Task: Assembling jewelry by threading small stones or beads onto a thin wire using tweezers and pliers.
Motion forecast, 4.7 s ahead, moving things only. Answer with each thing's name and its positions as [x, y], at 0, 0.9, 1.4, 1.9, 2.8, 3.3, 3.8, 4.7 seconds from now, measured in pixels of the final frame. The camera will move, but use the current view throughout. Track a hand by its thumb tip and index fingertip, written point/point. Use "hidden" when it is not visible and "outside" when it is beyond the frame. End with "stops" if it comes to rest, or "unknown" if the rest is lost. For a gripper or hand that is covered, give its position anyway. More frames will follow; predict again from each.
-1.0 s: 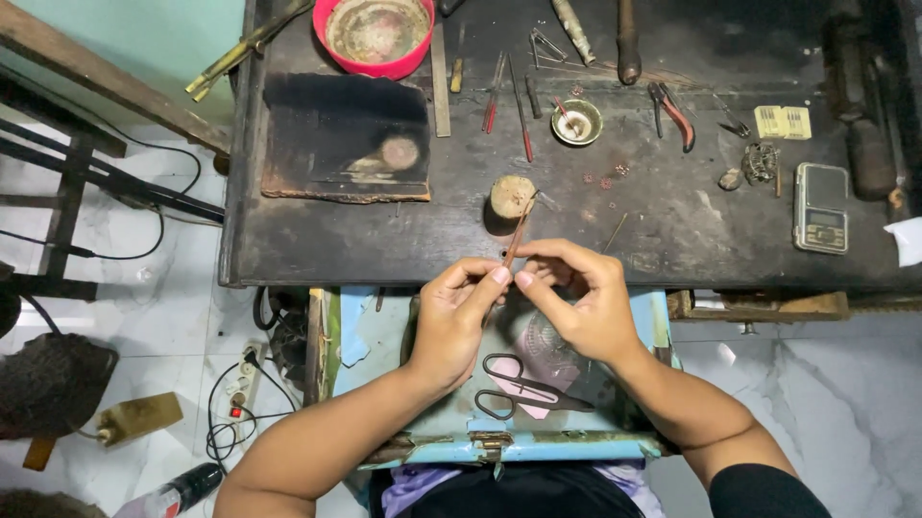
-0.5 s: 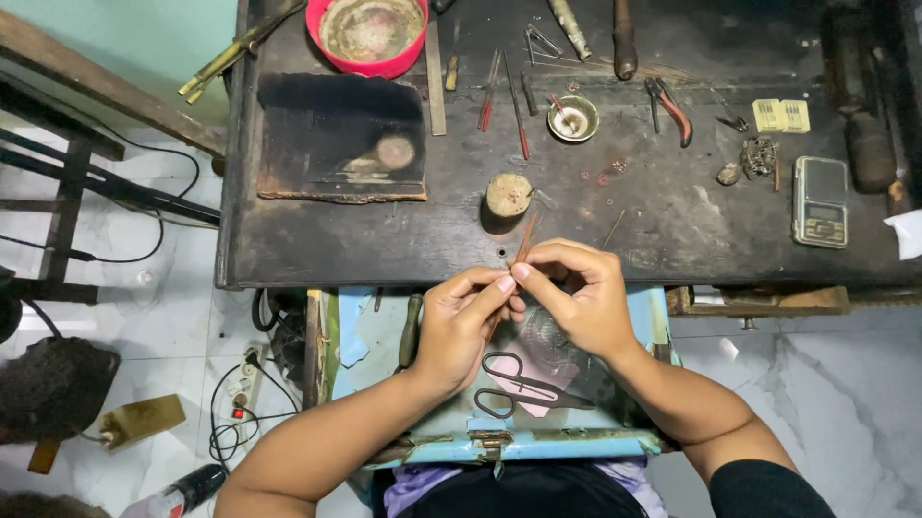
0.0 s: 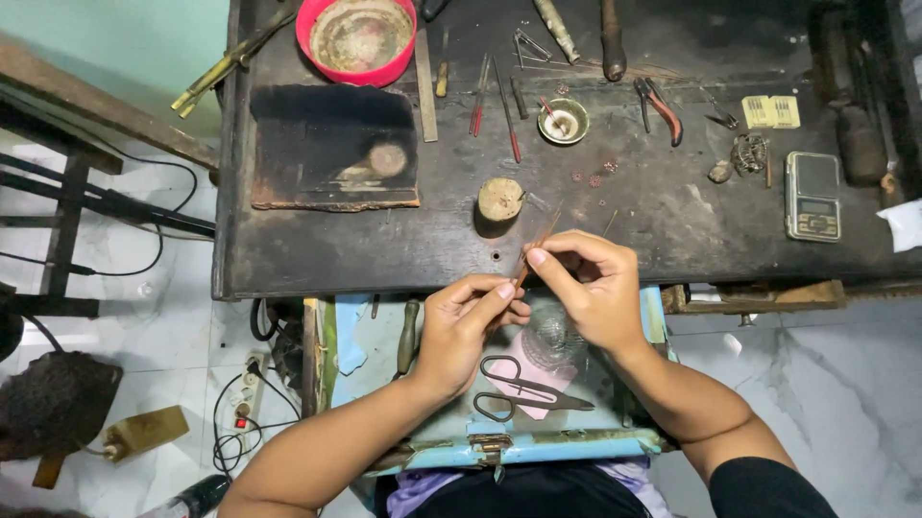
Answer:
thin copper wire strands: [529, 259] [509, 290] [505, 296] [497, 314] [497, 319] [494, 328] [497, 337] [497, 337]
right hand: [528, 253]/[530, 260] [509, 272]/[513, 275] [509, 276]/[522, 217] [504, 275]/[505, 256] [510, 272]/[507, 266] [512, 277]/[513, 239] [516, 295]/[529, 254] [510, 289]/[518, 259]

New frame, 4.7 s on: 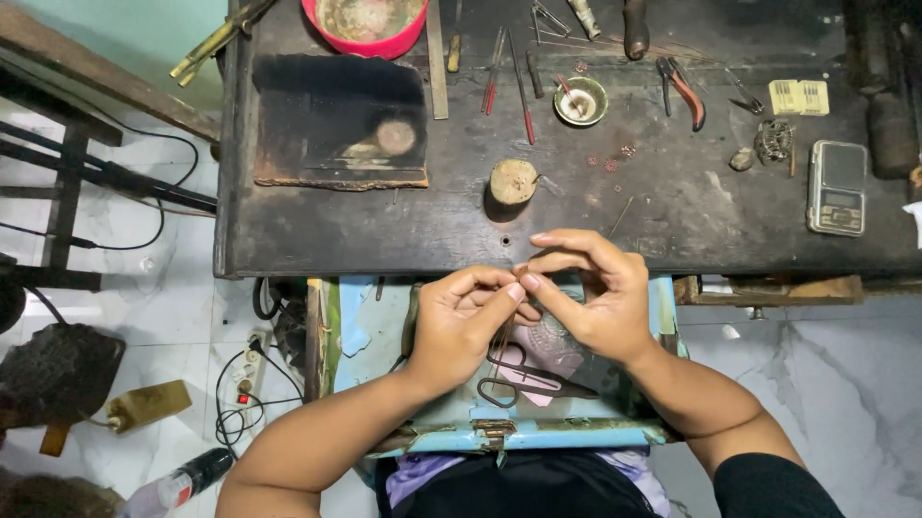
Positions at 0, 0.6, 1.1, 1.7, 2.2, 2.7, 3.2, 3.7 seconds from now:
thin copper wire strands: [507, 325] [505, 320] [503, 330] [502, 334] [484, 341] [479, 338] [508, 282] [500, 270]
left hand: [516, 289]/[520, 283] [514, 285]/[515, 279] [519, 286]/[520, 278] [512, 291]/[513, 288] [479, 295]/[483, 292] [479, 293]/[482, 291] [507, 286]/[511, 286] [484, 280]/[491, 278]
right hand: [522, 276]/[532, 245] [524, 273]/[518, 255] [530, 267]/[541, 226] [560, 227]/[571, 185] [588, 206]/[597, 180] [572, 213]/[572, 199] [522, 279]/[522, 273] [521, 261]/[510, 259]

